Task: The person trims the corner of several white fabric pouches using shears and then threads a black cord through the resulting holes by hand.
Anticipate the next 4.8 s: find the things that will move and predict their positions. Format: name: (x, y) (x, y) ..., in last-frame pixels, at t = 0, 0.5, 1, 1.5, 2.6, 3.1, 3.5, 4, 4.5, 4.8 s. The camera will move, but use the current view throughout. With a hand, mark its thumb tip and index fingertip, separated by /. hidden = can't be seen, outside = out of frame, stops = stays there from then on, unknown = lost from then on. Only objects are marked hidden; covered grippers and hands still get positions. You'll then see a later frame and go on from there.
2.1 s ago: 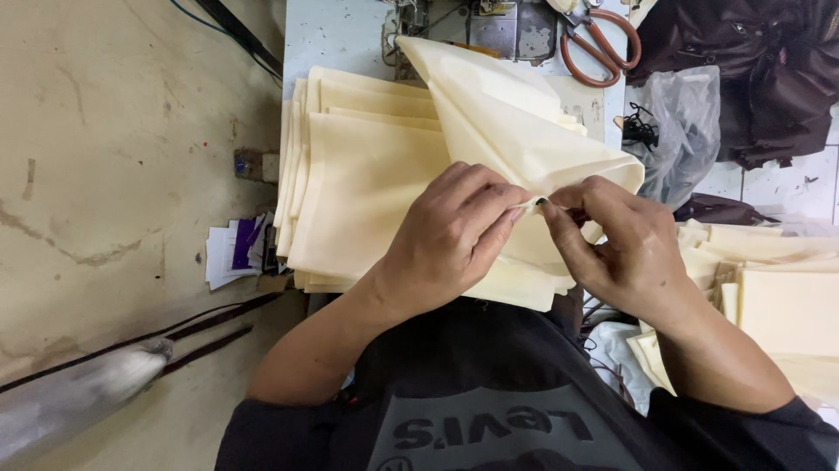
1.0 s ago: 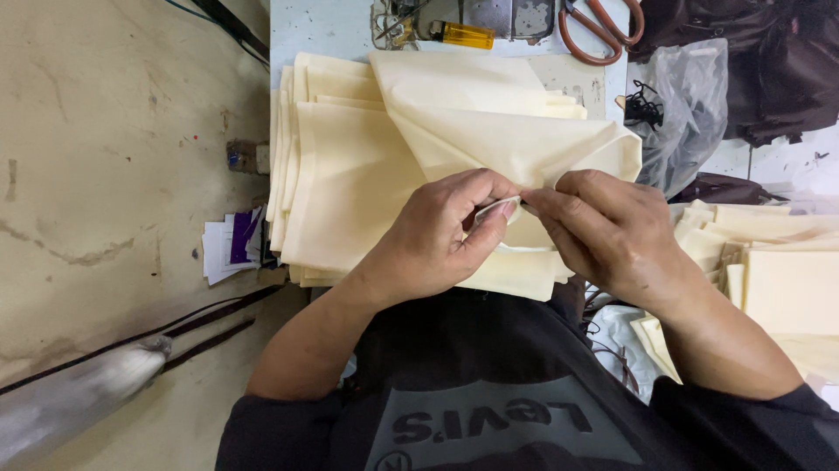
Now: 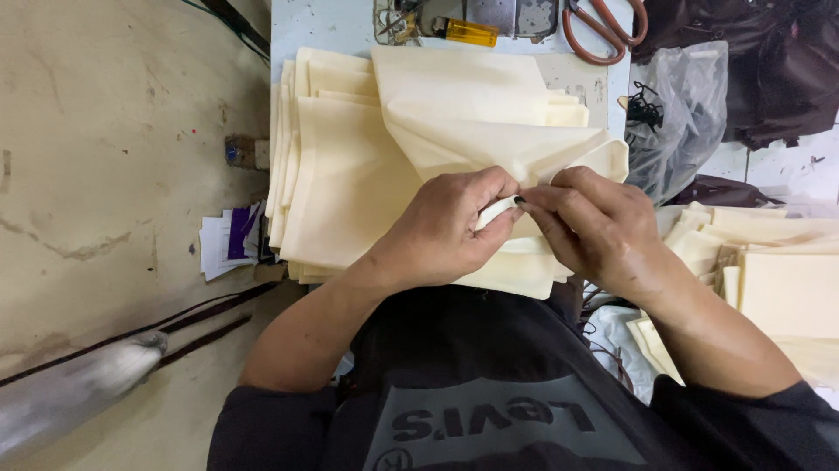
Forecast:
cream fabric pouch: (496, 133) (491, 131) (483, 135) (484, 136) (515, 140) (524, 146) (522, 144) (513, 145) (504, 143) (503, 140)
black cord: (520, 200) (520, 199) (558, 211) (529, 202) (559, 215) (544, 220) (544, 217) (536, 217) (563, 219) (559, 216)
left hand: (515, 213)/(511, 204) (514, 215)/(512, 203) (510, 208)/(524, 196) (502, 208)/(497, 205) (508, 217)/(512, 207) (496, 208)/(488, 216) (491, 207)/(487, 213) (499, 211)/(516, 191) (517, 216)/(522, 206) (513, 213)/(522, 200)
right hand: (531, 204)/(529, 198) (526, 199)/(524, 198) (527, 203)/(533, 197) (534, 200)/(538, 196) (535, 224)/(537, 216) (564, 223)/(565, 226) (564, 215)/(564, 221) (545, 225)/(542, 221) (538, 220)/(537, 206) (542, 223)/(550, 211)

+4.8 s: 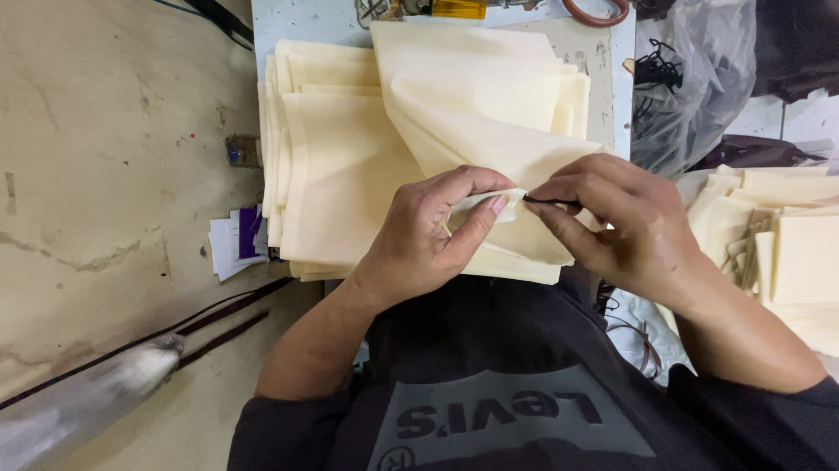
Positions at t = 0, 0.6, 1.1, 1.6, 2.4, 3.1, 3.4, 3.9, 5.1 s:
cream fabric pouch: (485, 124) (468, 123) (459, 116) (457, 113) (469, 124) (483, 126) (483, 125) (482, 120) (494, 119)
black cord: (551, 201) (517, 206) (503, 195) (487, 188) (514, 210) (504, 211) (504, 207) (512, 210) (525, 209)
left hand: (500, 202)/(509, 187) (497, 199)/(508, 191) (480, 189)/(481, 185) (462, 181)/(463, 181) (476, 201)/(474, 201) (479, 202)/(476, 208) (477, 200)/(471, 208) (485, 201)/(488, 191) (468, 194)/(467, 182)
right hand: (533, 210)/(540, 197) (525, 206)/(513, 192) (501, 185)/(512, 179) (494, 186)/(503, 187) (511, 191)/(508, 191) (506, 212)/(509, 199) (510, 201)/(522, 200) (513, 196)/(514, 197) (535, 196)/(538, 199)

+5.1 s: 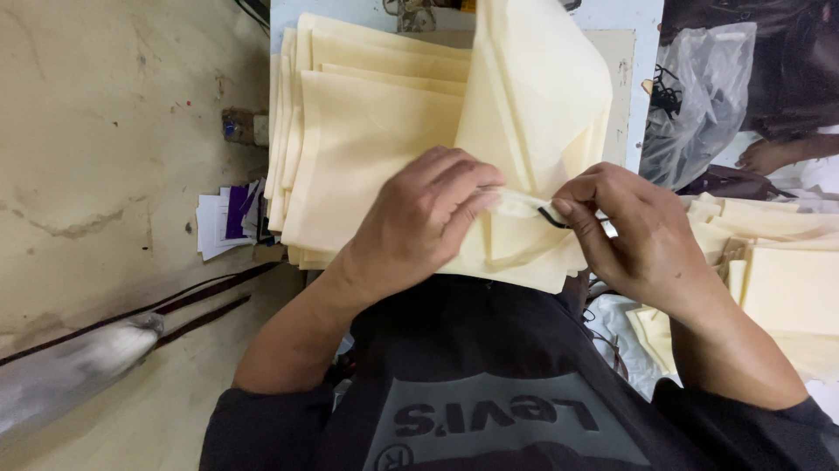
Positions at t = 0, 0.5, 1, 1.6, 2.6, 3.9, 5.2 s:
cream fabric pouch: (535, 124) (525, 131) (526, 133) (540, 146) (538, 140) (530, 140) (520, 127)
black cord: (552, 218) (540, 203) (541, 217) (547, 229) (569, 199) (528, 202) (551, 215)
left hand: (500, 197)/(500, 184) (511, 202)/(517, 197) (502, 200)/(511, 196) (500, 200)/(509, 201) (495, 205)/(506, 195) (508, 218)/(521, 197) (512, 225)/(522, 180)
right hand: (565, 206)/(566, 210) (543, 202)/(549, 197) (546, 203)/(555, 182) (562, 205)/(552, 205) (576, 199)/(584, 196) (536, 206)/(536, 204) (524, 216)/(518, 210)

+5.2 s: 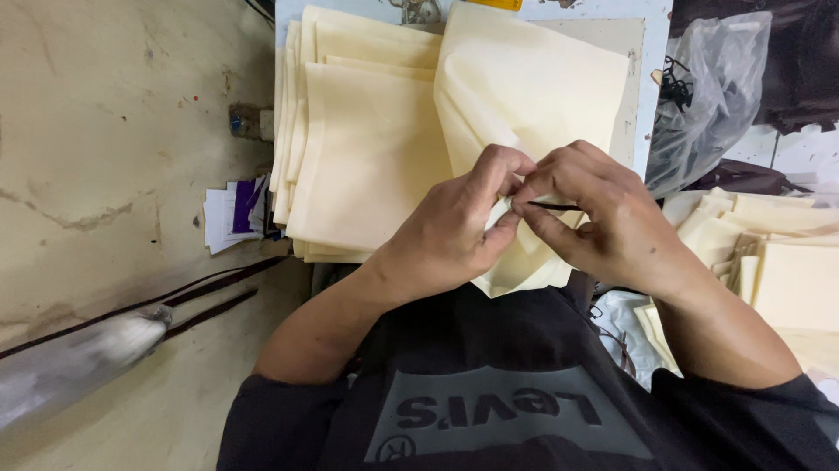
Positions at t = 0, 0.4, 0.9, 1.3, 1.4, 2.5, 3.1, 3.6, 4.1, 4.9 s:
cream fabric pouch: (524, 118) (539, 123) (538, 125) (546, 113) (548, 111) (552, 109) (555, 114) (558, 121) (560, 128) (558, 119)
black cord: (556, 207) (588, 207) (571, 213) (603, 207) (605, 206) hidden (608, 218) (617, 219) (618, 222) (571, 208)
left hand: (515, 217)/(526, 172) (517, 210)/(517, 183) (523, 219)/(518, 188) (500, 198)/(499, 187) (512, 196)/(514, 180) (467, 178)/(493, 159) (501, 186)/(509, 173) (507, 193)/(513, 181) (505, 199)/(513, 189) (489, 164)/(494, 158)
right hand: (528, 209)/(522, 203) (535, 203)/(532, 193) (522, 224)/(529, 198) (545, 194)/(553, 194) (545, 195)/(555, 193) (554, 179)/(562, 182) (552, 195)/(564, 204) (556, 197)/(563, 203) (556, 204)/(562, 206) (569, 197)/(561, 195)

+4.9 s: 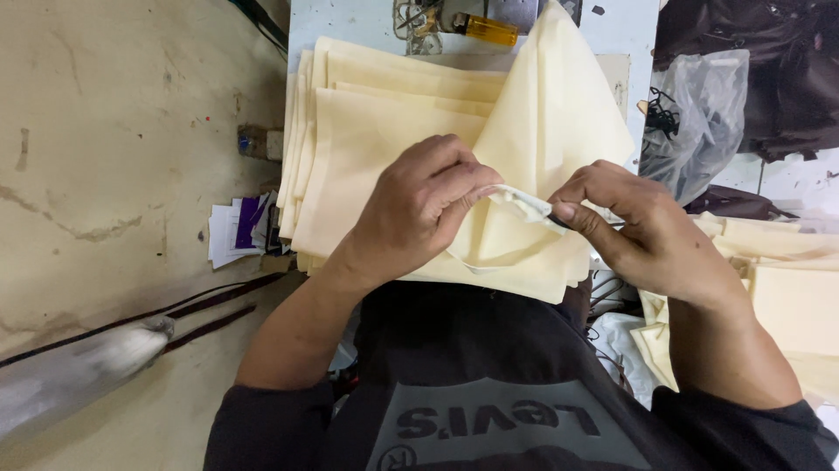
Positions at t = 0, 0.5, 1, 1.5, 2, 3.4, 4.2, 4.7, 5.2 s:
cream fabric pouch: (551, 141) (553, 134) (554, 137) (546, 130) (582, 104) (583, 122) (593, 123) (607, 127) (640, 135)
black cord: (564, 222) (595, 210) (598, 218) hidden hidden hidden hidden (607, 222) hidden
left hand: (487, 181)/(492, 175) (484, 178)/(502, 166) (475, 191)/(495, 178) (481, 187)/(492, 184) (452, 166)/(482, 140) (484, 175)/(512, 164) (499, 188)/(511, 176) (484, 171)/(494, 166) (496, 180)/(500, 147)
right hand: (562, 212)/(554, 211) (541, 194)/(548, 194) (547, 193)/(551, 198) (530, 200)/(527, 198) (550, 178)/(559, 184) (545, 193)/(555, 198) (548, 200)/(555, 205) (558, 217)/(573, 201) (551, 203)/(559, 208)

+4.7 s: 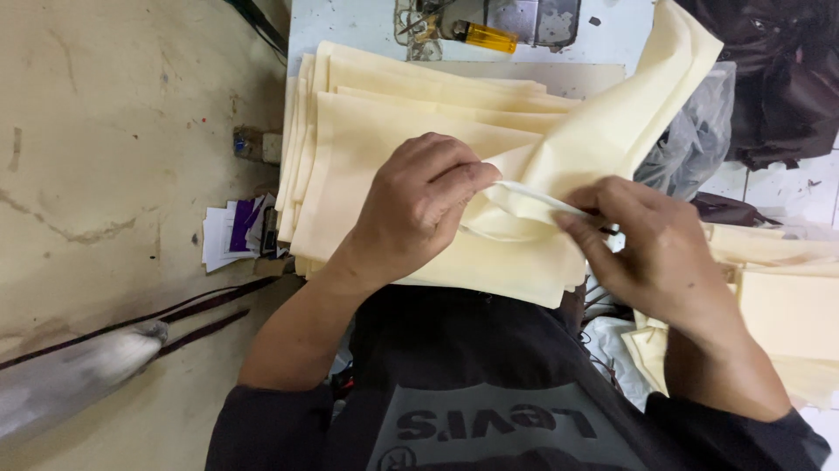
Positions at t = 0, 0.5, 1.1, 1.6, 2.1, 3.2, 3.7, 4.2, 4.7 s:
cream fabric pouch: (606, 137) (639, 147) (606, 141) (670, 151) (634, 139) (522, 246) (515, 257) (529, 238) (528, 240)
black cord: (606, 230) hidden hidden hidden hidden (552, 311) (564, 301) (575, 292) (573, 291)
left hand: (485, 179)/(496, 174) (497, 189)/(502, 156) (500, 185)/(499, 192) (511, 188)/(536, 168) (518, 178)/(524, 166) (521, 179)/(519, 170) (524, 191)/(528, 189) (529, 166)/(537, 140) (533, 181)/(536, 175)
right hand: (558, 225)/(572, 209) (552, 212)/(559, 217) (565, 223)/(570, 226) (588, 209)/(597, 217) (603, 213)/(609, 212) (563, 189)/(571, 207) (535, 195)/(527, 206) (574, 176)/(584, 184) (555, 188)/(562, 188)

